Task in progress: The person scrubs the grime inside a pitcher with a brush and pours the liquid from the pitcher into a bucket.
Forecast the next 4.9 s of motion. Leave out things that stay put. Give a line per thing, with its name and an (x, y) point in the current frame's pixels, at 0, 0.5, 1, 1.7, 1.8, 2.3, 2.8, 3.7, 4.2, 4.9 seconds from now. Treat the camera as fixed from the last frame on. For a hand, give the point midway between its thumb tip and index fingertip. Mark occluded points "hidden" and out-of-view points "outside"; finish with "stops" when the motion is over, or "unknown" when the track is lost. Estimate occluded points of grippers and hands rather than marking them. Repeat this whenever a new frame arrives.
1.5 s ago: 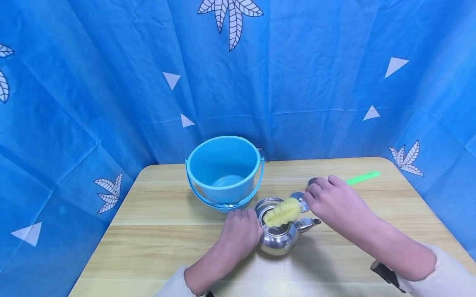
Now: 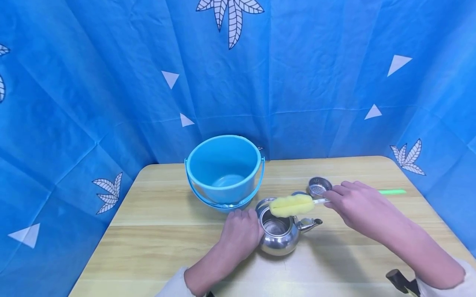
yellow sponge brush with green handle: (324, 200) (331, 199) (341, 200) (360, 203) (362, 203) (372, 203) (379, 202) (388, 207) (389, 210) (388, 216)
right hand: (324, 204) (332, 203) (341, 204) (358, 208) (360, 209) (368, 209) (375, 208) (385, 211) (387, 212) (386, 219)

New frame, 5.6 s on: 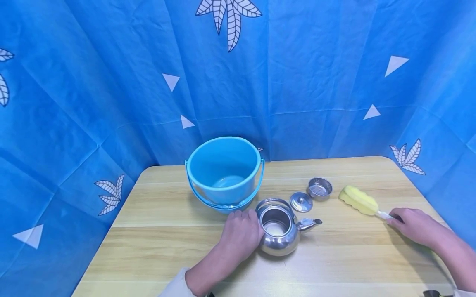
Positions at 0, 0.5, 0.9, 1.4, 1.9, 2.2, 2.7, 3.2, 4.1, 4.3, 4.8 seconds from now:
stainless steel pitcher: (279, 230) (279, 230) (279, 229) (279, 229) (278, 229) (278, 229) (278, 229) (277, 229) (277, 229) (278, 226) (286, 208)
left hand: (247, 225) (248, 226) (251, 224) (249, 225) (251, 226) (251, 226) (251, 227) (253, 226) (253, 227) (254, 227) (260, 211)
right hand: (388, 221) (388, 216) (373, 211) (340, 210) (311, 212) (299, 218) (293, 228) (292, 226) (294, 224) (297, 223) (306, 208)

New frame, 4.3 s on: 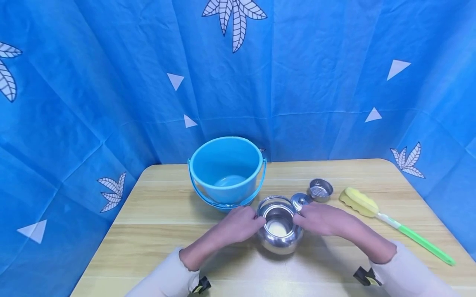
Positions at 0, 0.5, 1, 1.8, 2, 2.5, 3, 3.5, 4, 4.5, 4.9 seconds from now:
stainless steel pitcher: (280, 226) (287, 208) (292, 182) (273, 147) (264, 140) (246, 135) (233, 132) (230, 135) (227, 138) (222, 137) (222, 138)
left hand: (256, 226) (262, 210) (266, 189) (246, 156) (239, 142) (224, 137) (212, 133) (211, 137) (207, 141) (202, 141) (203, 144)
right hand: (298, 223) (308, 208) (315, 186) (297, 150) (288, 144) (268, 140) (248, 134) (245, 141) (240, 143) (235, 144) (236, 146)

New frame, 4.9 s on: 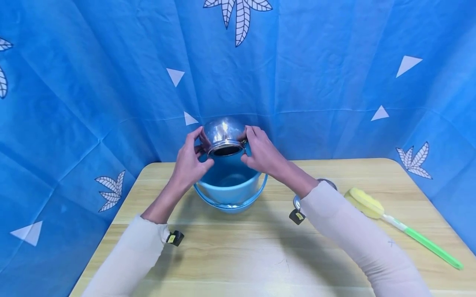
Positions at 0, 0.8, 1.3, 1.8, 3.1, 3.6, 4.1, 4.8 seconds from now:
stainless steel pitcher: (224, 136) (221, 136) (222, 136) (223, 136) (218, 138) (217, 138) stops
left hand: (204, 143) (202, 145) (202, 144) (203, 145) (198, 145) (197, 146) stops

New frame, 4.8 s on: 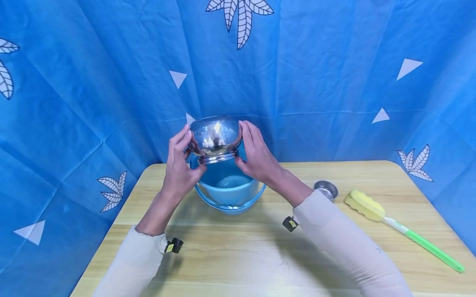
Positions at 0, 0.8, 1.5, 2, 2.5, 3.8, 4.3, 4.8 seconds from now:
stainless steel pitcher: (215, 139) (216, 139) (216, 138) (215, 138) (217, 140) (234, 155) (245, 162) (258, 170)
left hand: (195, 148) (196, 150) (195, 151) (193, 151) (195, 152) (212, 158) (222, 162) (235, 167)
right hand: (234, 140) (235, 139) (236, 138) (234, 138) (237, 139) (252, 153) (264, 160) (277, 166)

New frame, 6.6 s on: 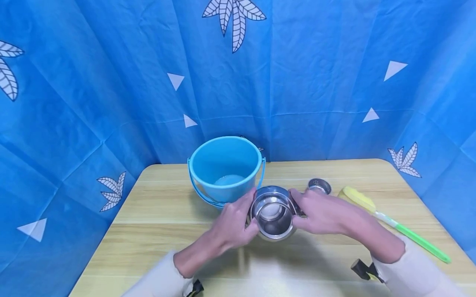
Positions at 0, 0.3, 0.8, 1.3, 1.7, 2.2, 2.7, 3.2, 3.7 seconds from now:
stainless steel pitcher: (273, 213) (272, 220) (273, 225) (273, 226) (271, 224) stops
left hand: (253, 203) (253, 208) (253, 211) (255, 213) (253, 211) (253, 212) (253, 217) (255, 214) (255, 212)
right hand: (291, 212) (290, 217) (288, 221) (290, 224) (287, 221) (284, 218) (283, 215) (283, 215) (280, 213)

